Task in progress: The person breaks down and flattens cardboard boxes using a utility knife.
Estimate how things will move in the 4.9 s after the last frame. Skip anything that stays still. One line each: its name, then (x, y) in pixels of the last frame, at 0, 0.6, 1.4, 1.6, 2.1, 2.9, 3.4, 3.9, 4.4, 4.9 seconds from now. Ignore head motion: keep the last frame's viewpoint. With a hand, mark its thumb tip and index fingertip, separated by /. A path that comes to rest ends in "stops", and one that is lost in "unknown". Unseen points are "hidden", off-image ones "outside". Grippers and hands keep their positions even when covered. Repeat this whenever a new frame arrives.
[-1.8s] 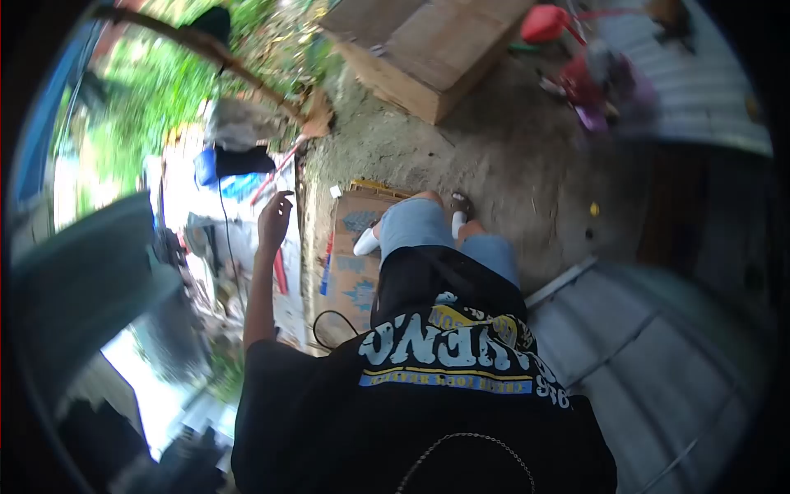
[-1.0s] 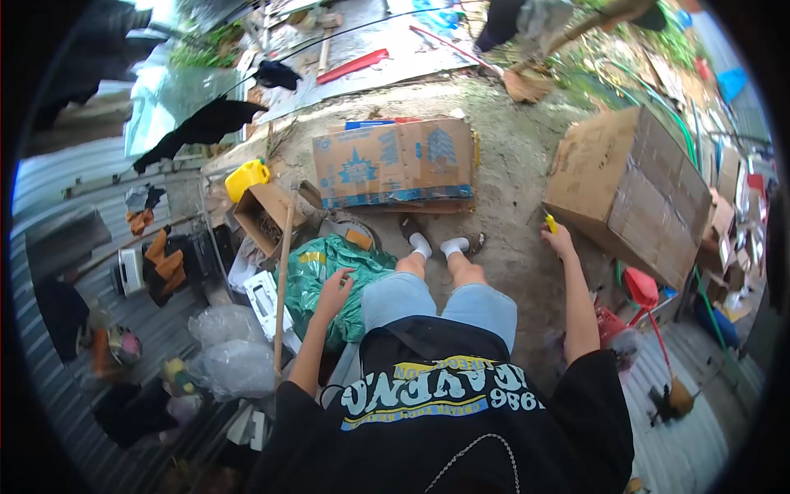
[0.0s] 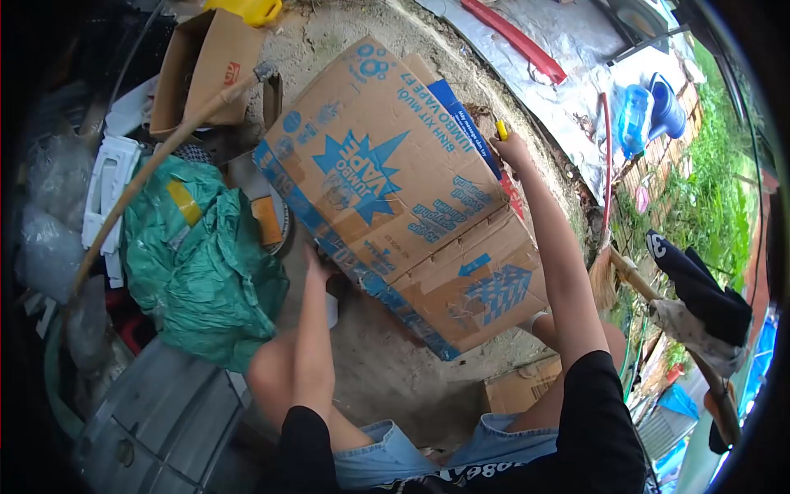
yellow utility knife: (501, 130) (501, 132) (581, 188) (641, 370) outside outside outside outside outside outside
flattened cardboard stack with blue print: (401, 198) (393, 207) (418, 210) (418, 210) (418, 210) hidden hidden hidden hidden hidden
large closed cardboard box: (525, 385) (525, 385) (525, 385) (525, 385) (525, 385) (525, 385) (553, 436) (558, 439) (568, 418) (573, 409)
left hand: (304, 238)/(321, 242) (304, 239)/(319, 235) (349, 283)/(322, 266) (322, 418)/(331, 406) unknown
right hand: (490, 142)/(499, 146) (499, 141)/(501, 135) (570, 197)/(575, 188) (629, 374)/(635, 367) outside outside outside outside outside outside

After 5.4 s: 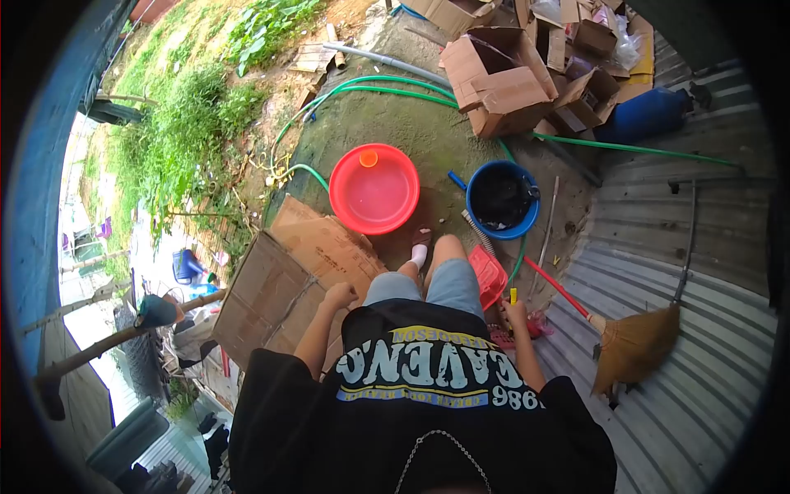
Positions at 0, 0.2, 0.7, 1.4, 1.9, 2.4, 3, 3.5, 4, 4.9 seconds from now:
yellow utility knife: (513, 296) (516, 282) (551, 143) (530, 71) (464, 12) (514, 15) (532, 36) outside outside (512, 5)
small cardboard box with white label and red stamp: hidden hidden (545, 46) (545, 46) (545, 46) (545, 46) (545, 46) outside outside outside
left hand: (356, 298)/(353, 296) (352, 245)/(347, 246) unknown
right hand: (503, 302)/(504, 303) (509, 287)/(511, 289) (551, 151)/(552, 152) (528, 77)/(528, 81) (456, 12)/(458, 16) (507, 15)/(510, 17) (530, 36)/(532, 38) outside outside outside

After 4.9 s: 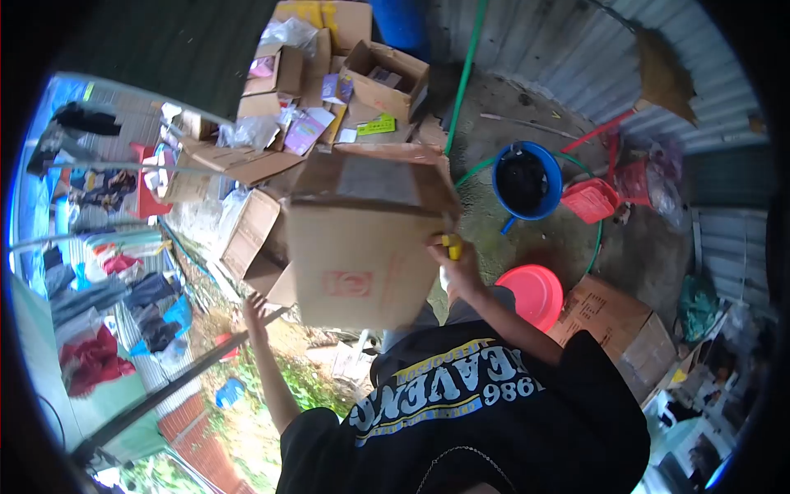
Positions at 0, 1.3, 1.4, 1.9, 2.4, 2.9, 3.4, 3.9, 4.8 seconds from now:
yellow utility knife: (453, 248) (531, 266) (496, 237) (449, 224) (416, 237) (593, 175) hidden (746, 288) (411, 225)
small cardboard box with white label and red stamp: (368, 241) (656, 371) stops
open reddish cardboard box with loose tape: (401, 153) (401, 153) (401, 153) (401, 153) (396, 188) (517, 198) (711, 253) (725, 303) hidden
left hand: (251, 301)/(258, 293) (350, 339)/(350, 339) (348, 353)/(348, 352) (346, 346)/(348, 347) (341, 356)/(343, 355) (350, 309)/(351, 308) (415, 289)/(412, 288) (400, 327)/(396, 326) (332, 339)/(334, 341)
right hand: (432, 249)/(430, 247) (528, 268)/(530, 263) (485, 236)/(492, 237) (449, 227)/(450, 222) (415, 235)/(418, 234) (603, 181)/(594, 166) unknown

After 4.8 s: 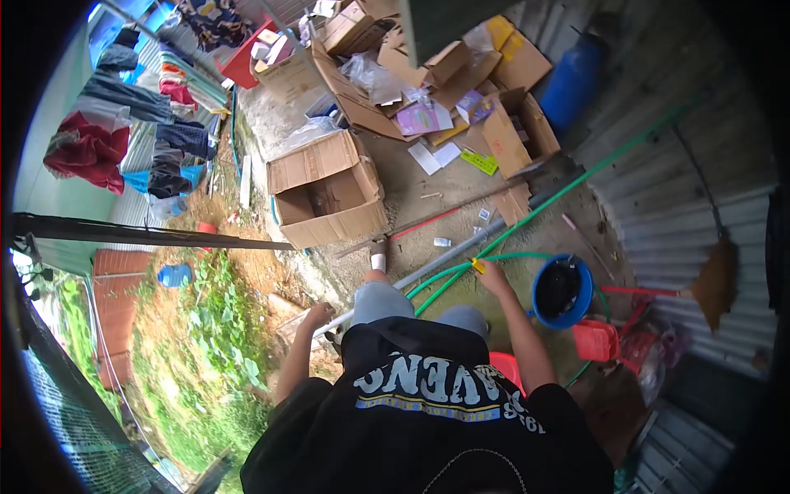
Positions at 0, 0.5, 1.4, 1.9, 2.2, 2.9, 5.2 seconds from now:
yellow utility knife: (478, 266) (352, 202) (336, 165) (433, 289) (590, 441) (568, 434) hidden
wide open cardboard box with creased flaps: (326, 191) (326, 191) (317, 168) (443, 220) (614, 347) (646, 483) hidden
left hand: (334, 310)/(332, 312) (312, 322)/(318, 326) (274, 287)/(279, 288) (344, 246)/(351, 244) (538, 289)/(540, 298) (468, 300)/(467, 291) unknown
right hand: (476, 272)/(478, 264) (357, 205)/(354, 192) (344, 165)/(338, 158) (441, 293)/(440, 282) (588, 446)/(605, 433) (567, 431)/(571, 432) unknown

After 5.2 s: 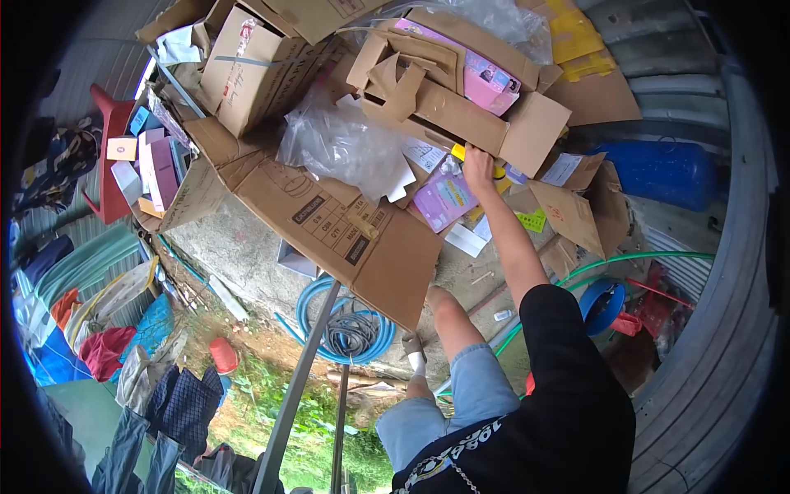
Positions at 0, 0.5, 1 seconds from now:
yellow utility knife: hidden (522, 268) (539, 419)
cardboard box holding pink packaging: hidden (502, 234) (543, 398)

